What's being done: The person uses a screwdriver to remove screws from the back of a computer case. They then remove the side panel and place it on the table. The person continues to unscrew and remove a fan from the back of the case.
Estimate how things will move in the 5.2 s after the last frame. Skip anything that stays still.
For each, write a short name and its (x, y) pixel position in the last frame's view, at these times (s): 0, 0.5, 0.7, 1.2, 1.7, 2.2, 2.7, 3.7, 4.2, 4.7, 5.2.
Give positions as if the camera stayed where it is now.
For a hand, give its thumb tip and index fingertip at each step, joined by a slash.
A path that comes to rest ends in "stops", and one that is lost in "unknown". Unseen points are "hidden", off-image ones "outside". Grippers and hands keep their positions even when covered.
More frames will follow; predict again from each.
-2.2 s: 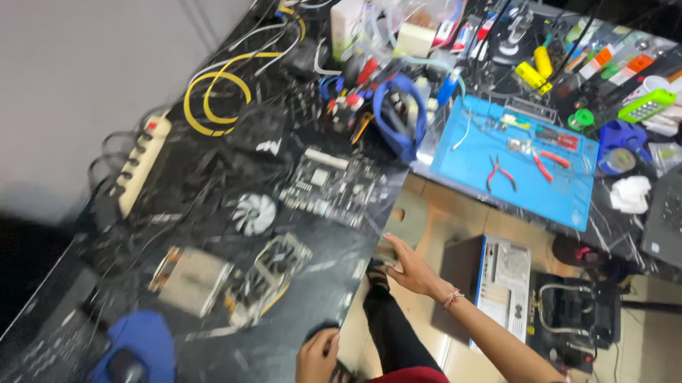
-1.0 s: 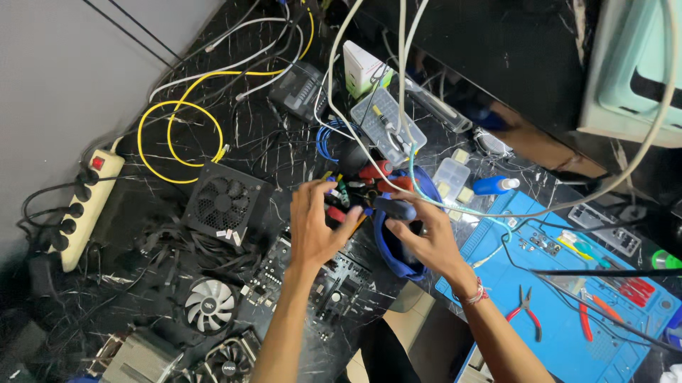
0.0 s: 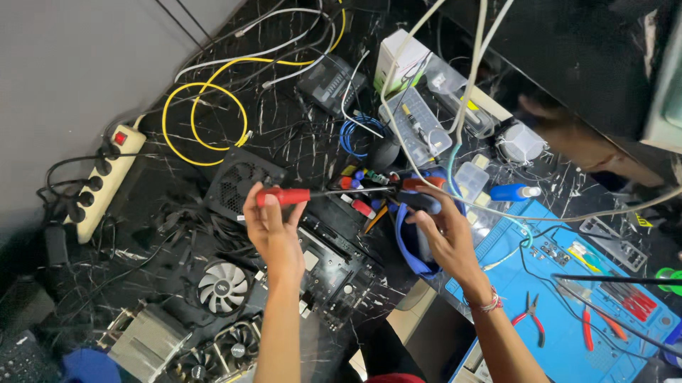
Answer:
red-handled screwdriver: (304, 195) (346, 187) (375, 186) (363, 185) (284, 214) (339, 278) outside outside (425, 327) outside outside
long blue-gray-handled screwdriver: (410, 198) (469, 226) (503, 251) (527, 273) (411, 198) (423, 187) (423, 187) hidden hidden hidden hidden
gray-green plastic stool: (415, 295) (415, 295) (415, 295) (415, 295) (415, 295) (415, 295) (415, 295) (415, 295) (407, 283) outside outside
left hand: (268, 203)/(261, 193) (349, 199)/(340, 175) (374, 195)/(384, 176) (362, 194)/(362, 172) (232, 230)/(231, 211) (283, 285)/(285, 262) outside outside (400, 274)/(397, 269) outside/(363, 364) outside
right hand: (419, 219)/(419, 192) (518, 263)/(508, 233) (572, 290)/(542, 262) (607, 335)/(578, 291) (419, 217)/(420, 196) (438, 313)/(434, 280) outside outside (420, 316)/(426, 309) outside outside

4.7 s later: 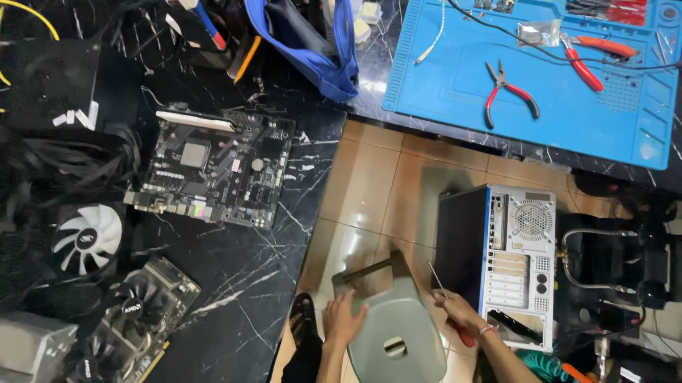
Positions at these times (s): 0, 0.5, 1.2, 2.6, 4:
red-handled screwdriver: (448, 300) (435, 310) (482, 304) (512, 251) (462, 219)
gray-green plastic stool: (392, 335) (394, 358) (410, 323) stops
silver computer case: (519, 266) (519, 266) (519, 266) (469, 261) (429, 245)
black side panel with blue edge: (461, 250) (461, 250) (461, 250) (426, 257) (404, 260)
left hand: (371, 306)/(356, 290) (388, 345)/(387, 324) (430, 306)/(425, 295) (446, 264)/(436, 259) (420, 256)/(393, 248)
right hand: (433, 297)/(428, 295) (419, 316)/(418, 317) (468, 306)/(465, 298) (501, 251)/(500, 265) (450, 221)/(451, 211)

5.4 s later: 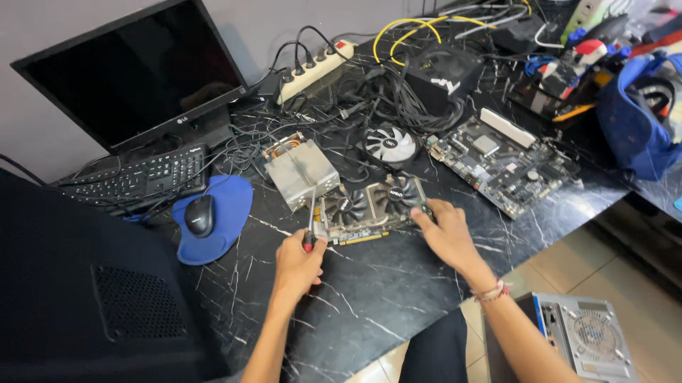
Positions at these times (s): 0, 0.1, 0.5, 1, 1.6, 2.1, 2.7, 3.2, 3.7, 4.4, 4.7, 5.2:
red-handled screwdriver: (309, 234) (306, 232) (306, 235) (291, 174) (255, 178) (276, 179) (303, 150) (288, 137) (390, 184) outside outside outside
silver computer case: (575, 343) (575, 343) (575, 343) (575, 343) (575, 343) (575, 343) (575, 343) (575, 343) (575, 343) outside outside outside
black side panel with blue edge: (517, 335) (517, 335) (517, 335) hidden hidden hidden hidden hidden hidden (538, 381) outside outside
dual-fan graphics card: (371, 210) (373, 210) (378, 217) (362, 159) (321, 158) (330, 147) (355, 127) (363, 115) (363, 104) stops
left hand: (324, 246)/(321, 252) (319, 249)/(318, 251) (318, 248)/(321, 254) (303, 189)/(305, 197) (264, 187)/(262, 187) (289, 175)/(282, 177) (324, 150)/(310, 150) (315, 135)/(294, 137) (393, 187)/(396, 178) (607, 357)/(599, 345) (579, 381)/(536, 345) outside/(539, 373)
right hand: (417, 216)/(428, 211) (416, 219)/(427, 213) (434, 223)/(434, 212) (411, 170)/(424, 156) (353, 167)/(364, 141) (357, 156)/(372, 124) (369, 133)/(392, 98) (374, 117)/(398, 90) (409, 181)/(404, 171) outside outside (610, 380)/outside

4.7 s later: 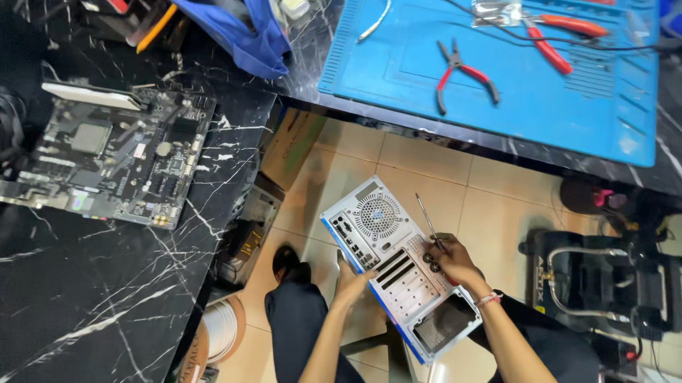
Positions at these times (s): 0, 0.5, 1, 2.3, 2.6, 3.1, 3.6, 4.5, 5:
red-handled screwdriver: (437, 242) (412, 256) (498, 340) (421, 247) (424, 234) (437, 232) stops
silver computer case: (401, 268) (393, 287) outside (402, 297) (401, 274) (414, 266) stops
black side panel with blue edge: (370, 287) (358, 307) outside (367, 319) (367, 289) (379, 281) stops
left hand: (382, 277)/(350, 261) (362, 303)/(360, 288) outside/(371, 342) (369, 294)/(360, 286) (369, 273)/(361, 268) (388, 256)/(380, 258) (384, 260)/(377, 259) (391, 290)/(368, 263) (400, 301)/(388, 285)
right hand: (425, 249)/(424, 253) (397, 261)/(413, 279) (464, 350)/outside (401, 257)/(411, 272) (411, 245)/(417, 260) (417, 242)/(429, 252) (412, 247)/(432, 251) stops

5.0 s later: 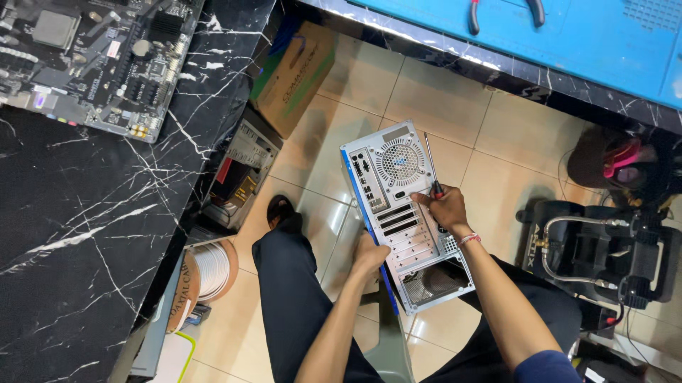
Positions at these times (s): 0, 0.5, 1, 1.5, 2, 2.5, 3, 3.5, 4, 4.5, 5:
red-handled screwdriver: (436, 185) (434, 185) (440, 185) (438, 184) (435, 190) (371, 280) (381, 306) (448, 274) (354, 221) (324, 183) (300, 179)
black side panel with blue edge: (369, 232) (366, 232) (368, 230) (354, 235) (307, 267) (247, 344) outside (281, 352) (236, 264) (245, 197) (236, 175)
left hand: (391, 254)/(380, 238) (381, 248)/(374, 240) (391, 251)/(365, 236) (369, 251)/(348, 241) (305, 285)/(290, 269) (229, 374)/(211, 345) outside outside/(217, 370) (185, 331)/(172, 325) (188, 294)/(170, 288) (204, 255)/(188, 270)
right hand: (410, 198)/(429, 204) (407, 198)/(428, 206) (411, 195)/(432, 204) (412, 196)/(430, 203) (408, 198)/(438, 192) (358, 286)/(361, 300) (362, 294)/(367, 289) (429, 305)/(412, 266) (336, 225)/(324, 200) (336, 167)/(309, 182) (281, 176)/(284, 161)

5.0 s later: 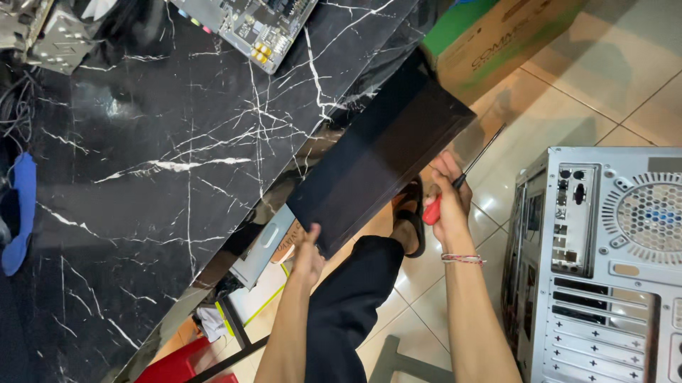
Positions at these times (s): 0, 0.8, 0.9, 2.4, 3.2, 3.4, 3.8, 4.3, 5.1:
red-handled screwdriver: (458, 183) (446, 200) (464, 225) outside outside outside outside outside (537, 344)
silver computer case: (607, 277) (607, 277) (607, 277) (571, 325) (612, 374) outside outside outside (524, 352)
left hand: (319, 222)/(303, 227) (342, 258)/(343, 260) (374, 264)/(371, 261) outside/(517, 374) (540, 249)/(538, 208) (523, 276)/(511, 233) (553, 285)/(588, 269) (611, 312)/(571, 296) (475, 278)/(444, 287)
right hand: (434, 171)/(446, 151) (426, 187)/(426, 188) (446, 213)/(440, 221) (665, 373)/outside outside outside outside outside outside/(543, 360)

